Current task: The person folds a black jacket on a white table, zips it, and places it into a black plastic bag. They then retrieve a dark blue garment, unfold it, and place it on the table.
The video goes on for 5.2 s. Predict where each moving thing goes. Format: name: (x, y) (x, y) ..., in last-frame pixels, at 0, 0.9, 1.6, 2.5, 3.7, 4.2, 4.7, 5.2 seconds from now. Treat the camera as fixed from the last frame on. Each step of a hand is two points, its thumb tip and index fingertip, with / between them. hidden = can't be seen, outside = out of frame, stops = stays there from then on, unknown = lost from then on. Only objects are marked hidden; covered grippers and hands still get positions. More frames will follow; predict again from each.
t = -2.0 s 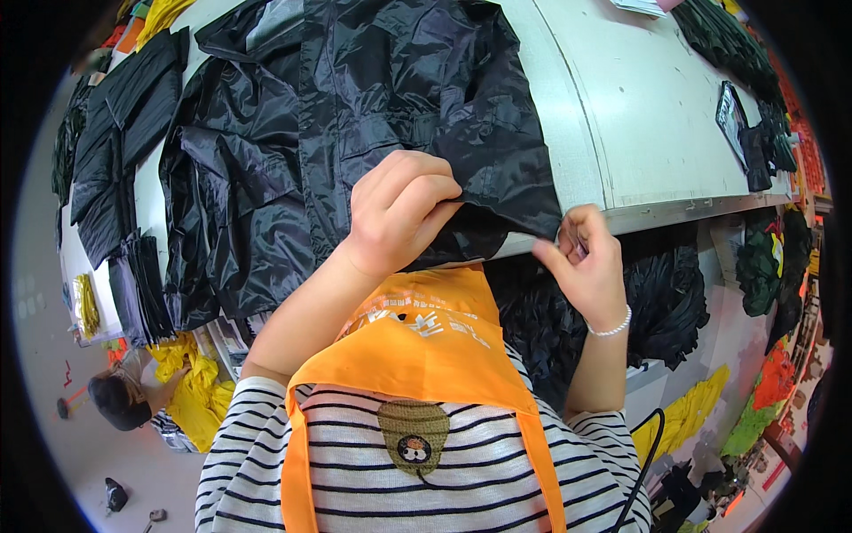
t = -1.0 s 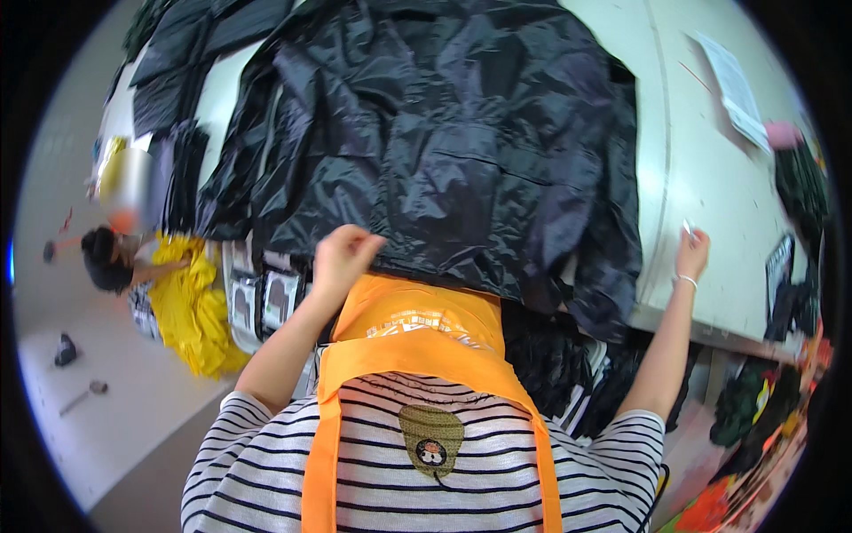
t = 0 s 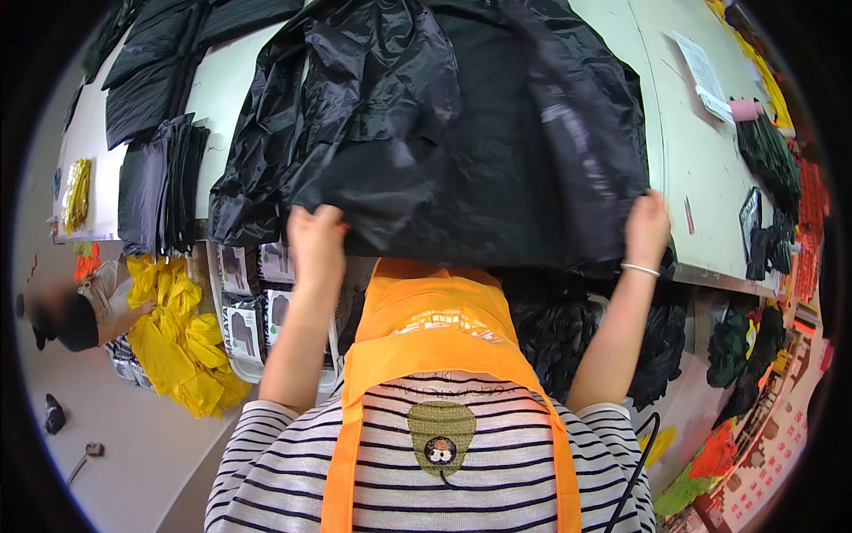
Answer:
black jacket: (446, 127) (465, 142) (467, 141) (467, 152) (460, 155) (449, 157) (441, 163) (442, 145)
left hand: (334, 208)/(328, 198) (477, 235)/(481, 242) (479, 222)/(477, 228) (464, 230)/(467, 231) (462, 248)/(460, 255) (450, 286)/(458, 294) (434, 344)/(413, 334) (416, 56)/(398, 51)
right hand: (645, 194)/(644, 192) (489, 242)/(497, 228) (479, 235)/(479, 236) (487, 244)/(486, 243) (474, 245)/(475, 242) (481, 186)/(478, 185) (460, 8)/(459, 6) (458, 29)/(459, 24)

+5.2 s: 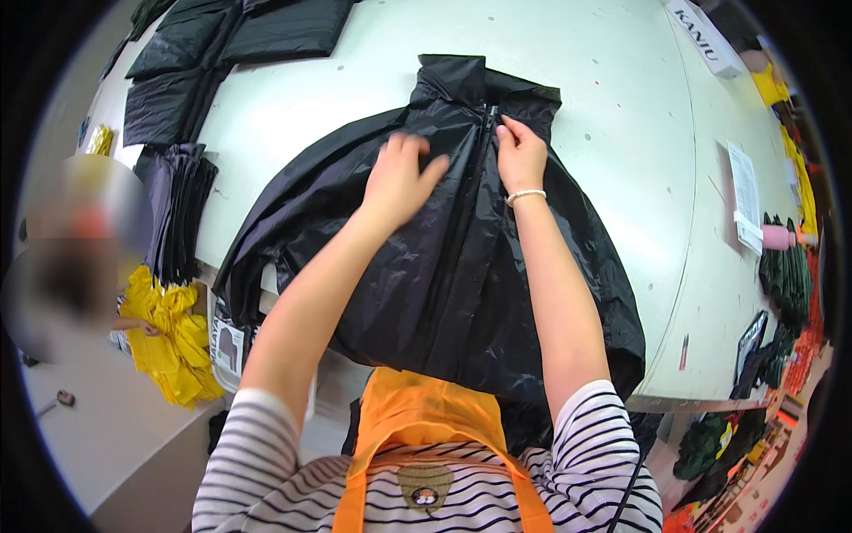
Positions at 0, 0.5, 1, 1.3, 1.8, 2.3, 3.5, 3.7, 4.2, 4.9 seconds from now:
black jacket: (453, 247) (444, 221) (436, 205) (445, 213) (436, 248) (435, 241) (472, 221) (472, 224) (455, 249) (448, 297)
left hand: (442, 162)/(424, 148) (471, 140)/(457, 141) (473, 131)/(465, 137) (449, 238)/(418, 225) (420, 278)/(400, 287) (365, 294)/(352, 249) (454, 245)/(429, 246) (454, 241)/(438, 252) (412, 297)/(401, 305) (410, 386)/(410, 388)
right hand: (500, 127)/(504, 119) (478, 139)/(482, 136) (476, 143)/(479, 134) (467, 227)/(480, 214) (429, 286)/(433, 280) (465, 312)/(490, 283) (463, 260)/(469, 255) (458, 256)/(462, 252) (457, 247)/(467, 249) (434, 400)/(435, 388)

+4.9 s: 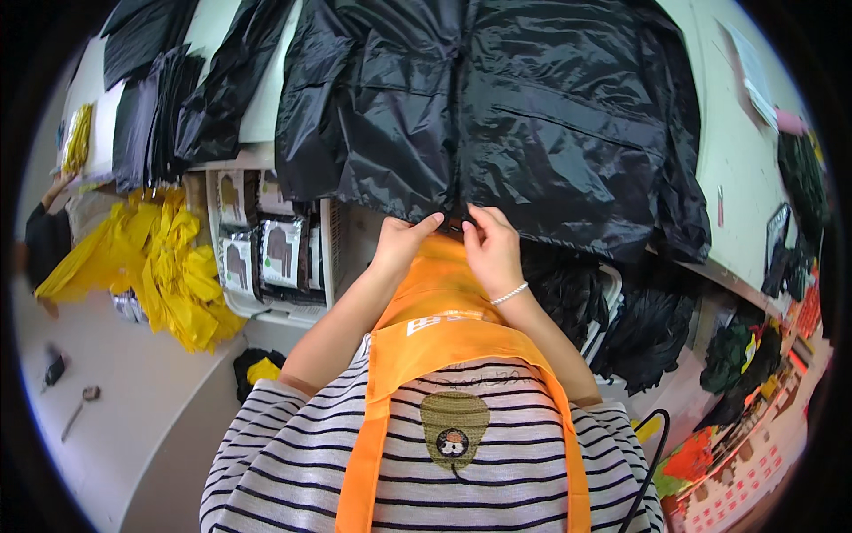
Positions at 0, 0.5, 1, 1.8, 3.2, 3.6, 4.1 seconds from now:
black jacket: (466, 100) (478, 92) (500, 77) (508, 54) (555, 31) (441, 32) (442, 34)
left hand: (436, 216)/(436, 221) (447, 215)/(449, 221) (440, 215)/(447, 207) (510, 21)/(503, 2) (202, 250)/(223, 253) (311, 164)/(257, 160) (235, 144)/(240, 148)
right hand: (467, 224)/(467, 208) (458, 223)/(455, 205) (466, 223)/(448, 207) (595, 118)/(566, 98) unknown

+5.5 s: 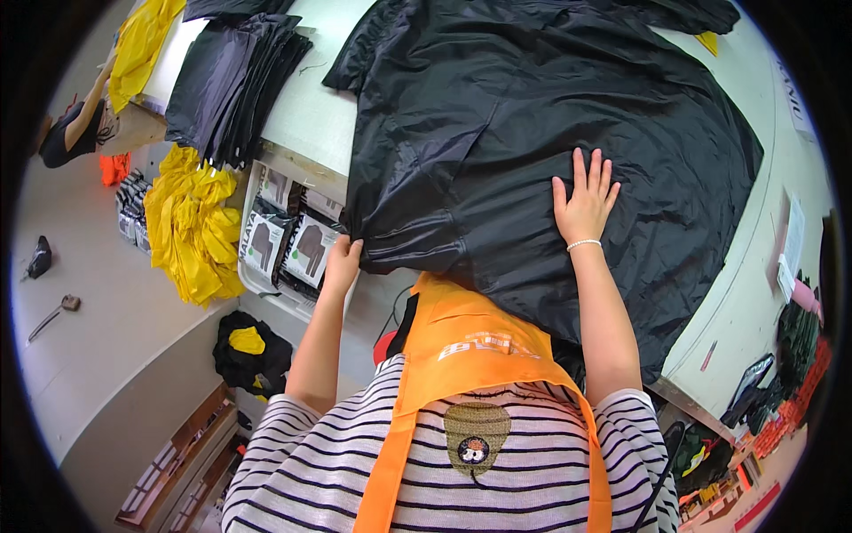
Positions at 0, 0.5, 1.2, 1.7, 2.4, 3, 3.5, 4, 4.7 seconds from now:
black jacket: (532, 153) (560, 176) (577, 195) (625, 180) (578, 140) (575, 158) (559, 174) (593, 173) (635, 197)
left hand: (354, 242)/(349, 239) (338, 203)/(354, 202) (314, 218)/(323, 217) (308, 5)/(352, 10) (352, 125)/(355, 104) (358, 134)/(350, 132) (369, 129)/(351, 133) (363, 127)/(351, 127) (562, 174)/(586, 124)
right hand: (558, 178)/(579, 150) (656, 251)/(669, 243) (644, 385)/(659, 382) (739, 313)/(747, 307) (708, 312)/(700, 317) (673, 303)/(681, 304) (441, 282)/(447, 290) (704, 245)/(715, 252) (722, 317)/(717, 324)

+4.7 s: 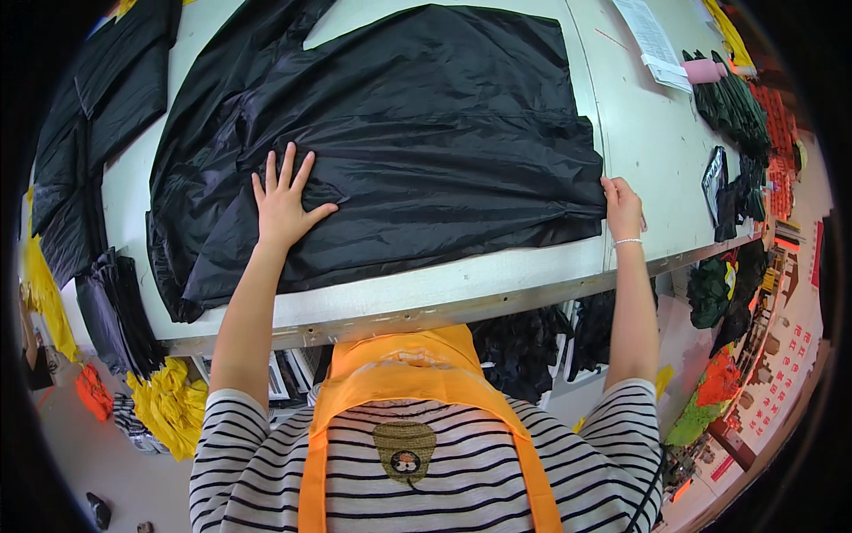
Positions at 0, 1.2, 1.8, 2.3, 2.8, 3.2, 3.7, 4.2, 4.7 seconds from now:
black jacket: (399, 167) (364, 154) (347, 191) (350, 217) (318, 219) (310, 244) (305, 247) (374, 234) (399, 212)
left hand: (330, 208)/(309, 155) (249, 54)/(221, 32) (158, 284)/(144, 266) (233, 312)/(216, 301) (244, 312)/(230, 294) (216, 307)/(204, 287) (166, 222)/(153, 209) (156, 251)/(154, 239) (306, 250)/(273, 194)
right hand: (608, 174)/(611, 182) (478, 36)/outside (566, 188)/(547, 166) (528, 249)/(525, 226) (314, 68)/(333, 63) (689, 152)/(696, 139) (698, 360)/(702, 351) (681, 153)/(674, 160) (580, 142)/(586, 153)

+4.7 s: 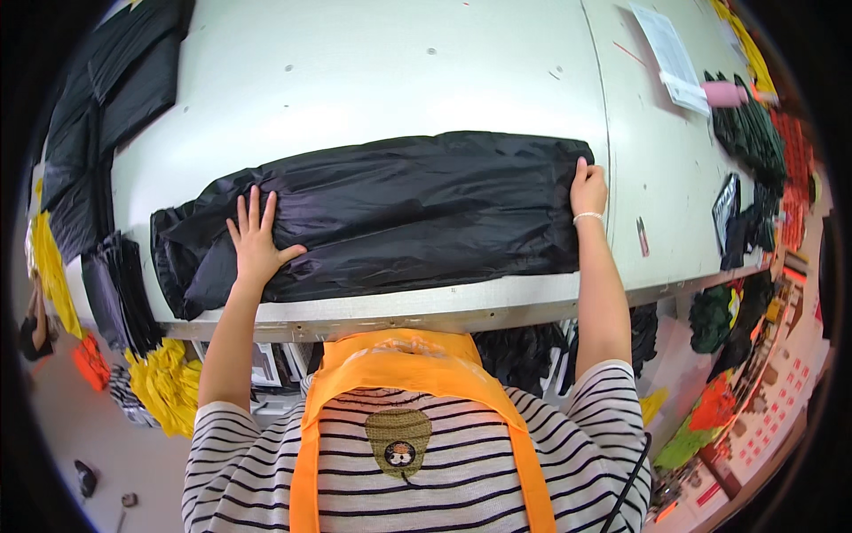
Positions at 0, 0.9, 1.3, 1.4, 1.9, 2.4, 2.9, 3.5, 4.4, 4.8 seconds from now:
black jacket: (393, 220) (376, 196) (353, 203) (349, 201) (318, 204) (314, 203) (316, 211) (309, 204) (304, 249) (304, 249)
left hand: (302, 250)/(271, 194) (477, 249)/(486, 194) (425, 201)/(439, 178) (371, 177)/(401, 181) (368, 196)/(374, 192) (361, 209)/(363, 196) (356, 209)/(361, 198) (346, 206)/(352, 196) (341, 281)/(320, 205) (346, 280)/(330, 203)
right hand: (585, 159)/(591, 171) (549, 211)/(591, 198) (475, 219)/(511, 162) (399, 228)/(432, 170) (423, 191)/(435, 156) (439, 134)/(437, 111) (416, 283)/(453, 213) (461, 267)/(450, 229) (379, 197)/(374, 162) (222, 79)/(230, 85)

